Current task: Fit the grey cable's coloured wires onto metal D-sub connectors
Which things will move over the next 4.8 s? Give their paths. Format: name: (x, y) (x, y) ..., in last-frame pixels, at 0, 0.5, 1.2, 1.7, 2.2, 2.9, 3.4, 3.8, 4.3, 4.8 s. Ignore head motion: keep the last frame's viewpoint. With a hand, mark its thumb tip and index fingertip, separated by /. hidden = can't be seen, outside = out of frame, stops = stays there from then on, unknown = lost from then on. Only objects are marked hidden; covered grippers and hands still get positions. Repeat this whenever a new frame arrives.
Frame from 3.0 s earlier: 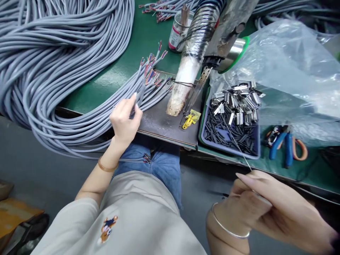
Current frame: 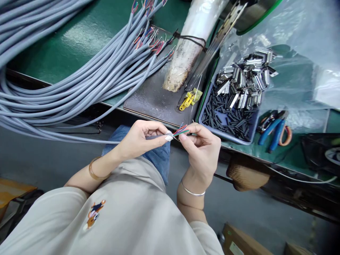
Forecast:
grey cable with coloured wire ends: (109, 143) (110, 143) (109, 142) (108, 145) (108, 143) (112, 141) (112, 140) (116, 138) (118, 138) (115, 141)
thin silver solder wire: (193, 105) (193, 107) (193, 106) (190, 106) (191, 107) (192, 110) (192, 107) (192, 109) (195, 113) (194, 110)
left hand: (176, 140)/(171, 139) (175, 142)/(171, 139) (172, 138)/(171, 138) (170, 135)/(167, 134) (170, 139)/(170, 138) (172, 144)/(177, 143) (170, 140)/(172, 138) (169, 141)/(177, 138) (171, 142)/(177, 141) (178, 140)/(177, 140)
right hand: (178, 133)/(178, 136) (180, 132)/(180, 136) (177, 132)/(179, 136) (174, 132)/(175, 137) (176, 133)/(177, 135) (178, 139)/(181, 142) (178, 135)/(177, 136) (182, 137)/(181, 139) (184, 138)/(182, 140) (178, 136)/(177, 137)

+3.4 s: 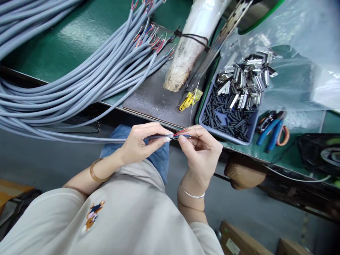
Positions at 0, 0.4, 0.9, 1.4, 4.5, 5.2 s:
grey cable with coloured wire ends: (112, 140) (115, 139) (117, 139) (114, 141) (118, 147) (107, 145)
thin silver solder wire: (192, 108) (193, 109) (195, 114) (194, 110) (221, 59) (224, 100)
left hand: (170, 140)/(172, 138) (169, 141)/(177, 139) (171, 143)/(177, 142) (178, 141)/(177, 141) (182, 145)/(178, 150) (173, 130)/(165, 129)
right hand: (178, 135)/(177, 137) (182, 137)/(181, 139) (184, 139)/(182, 140) (178, 136)/(177, 137) (233, 96)/(232, 97) (236, 145)/(248, 156)

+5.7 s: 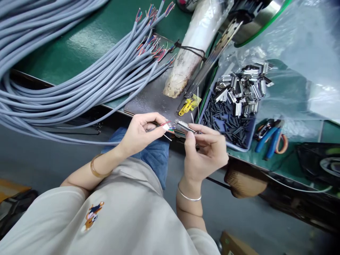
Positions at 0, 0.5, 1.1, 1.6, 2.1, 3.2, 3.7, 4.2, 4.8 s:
grey cable with coloured wire ends: (107, 144) (111, 136) (111, 133) (112, 134) (113, 132) (110, 134) (111, 134) (113, 132) (113, 131)
metal D-sub connector: (185, 127) (181, 117) (182, 114) (180, 116) (180, 112) (175, 118) (175, 118) (178, 113) (178, 115)
thin silver solder wire: (198, 105) (192, 110) hidden hidden (188, 104) (192, 110) stops
left hand: (172, 129)/(168, 131) (175, 120)/(168, 124) (176, 116)/(168, 120) (176, 116)/(168, 120) (175, 113)/(169, 119) (175, 122)/(166, 124) (175, 122)/(166, 124) (174, 118)/(167, 121) (174, 118)/(167, 120)
right hand: (187, 133)/(190, 137) (184, 131)/(187, 134) (183, 128)/(185, 131) (182, 128)/(183, 132) (179, 126)/(182, 128) stops

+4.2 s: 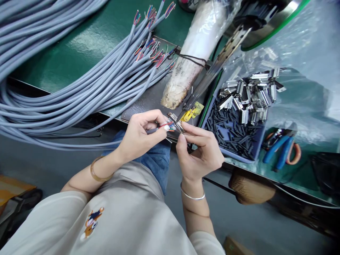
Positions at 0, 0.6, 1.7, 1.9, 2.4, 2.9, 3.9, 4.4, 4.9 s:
grey cable with coloured wire ends: (107, 145) (107, 144) (106, 144) (107, 143) (108, 142) (101, 150) (108, 148) (109, 143) (108, 142)
metal D-sub connector: (176, 123) (177, 125) (176, 123) (176, 123) (176, 121) (175, 132) (174, 125) (175, 120) (175, 121)
thin silver solder wire: (192, 118) (192, 119) (192, 117) (192, 118) (192, 117) (204, 131) (192, 119) (192, 115) (191, 114)
left hand: (172, 129)/(165, 133) (172, 130)/(164, 131) (172, 129)/(164, 132) (172, 127)/(163, 131) (172, 127)/(165, 131) (173, 137)/(164, 129) (171, 132)/(163, 133) (169, 126)/(163, 129) (171, 125)/(163, 126)
right hand: (179, 135)/(181, 138) (178, 136)/(181, 139) (177, 134)/(181, 139) (176, 133)/(180, 137) (174, 133)/(177, 135) (217, 158)/(237, 157) (176, 139)/(177, 142) (177, 134)/(180, 138) (177, 133)/(179, 136)

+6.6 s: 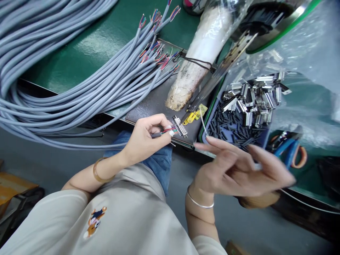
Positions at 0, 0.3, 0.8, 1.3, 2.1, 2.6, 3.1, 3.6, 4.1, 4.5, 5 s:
grey cable with coloured wire ends: (112, 146) (114, 146) (114, 141) (114, 141) (112, 142) (102, 156) (99, 158) (99, 157) (104, 153) (112, 146) (113, 143)
metal D-sub connector: (180, 126) (179, 125) (181, 121) (181, 123) (180, 127) (181, 149) (181, 153) (175, 140) (174, 133) (179, 124) (181, 122)
thin silver solder wire: (198, 118) (200, 119) (197, 117) (198, 119) (194, 121) (200, 119) (199, 124) (218, 134) (200, 118) (199, 114) (196, 117)
left hand: (175, 137)/(167, 136) (177, 132)/(170, 133) (176, 127)/(170, 129) (176, 127)/(169, 131) (176, 134)/(168, 132) (178, 143)/(166, 141) (175, 165)/(168, 161) (170, 149)/(165, 145) (174, 142)/(163, 138) (176, 130)/(166, 130) (175, 127)/(168, 128)

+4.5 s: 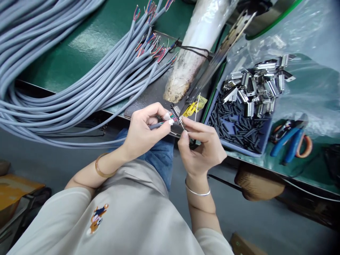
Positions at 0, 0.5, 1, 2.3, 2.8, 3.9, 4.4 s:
grey cable with coloured wire ends: (112, 142) (112, 139) (111, 140) (114, 147) (99, 154) (108, 152) (107, 152)
metal D-sub connector: (178, 117) (180, 115) (178, 116) (182, 142) (178, 126) (180, 130) (180, 129)
small black heat-shrink sleeve: hidden hidden hidden hidden (237, 133) (182, 144) (179, 141)
left hand: (175, 123)/(165, 124) (174, 120)/(167, 122) (171, 124)/(171, 127) (166, 149)/(177, 152) (168, 143)/(167, 133) (165, 148)/(167, 139) (165, 147)/(166, 138)

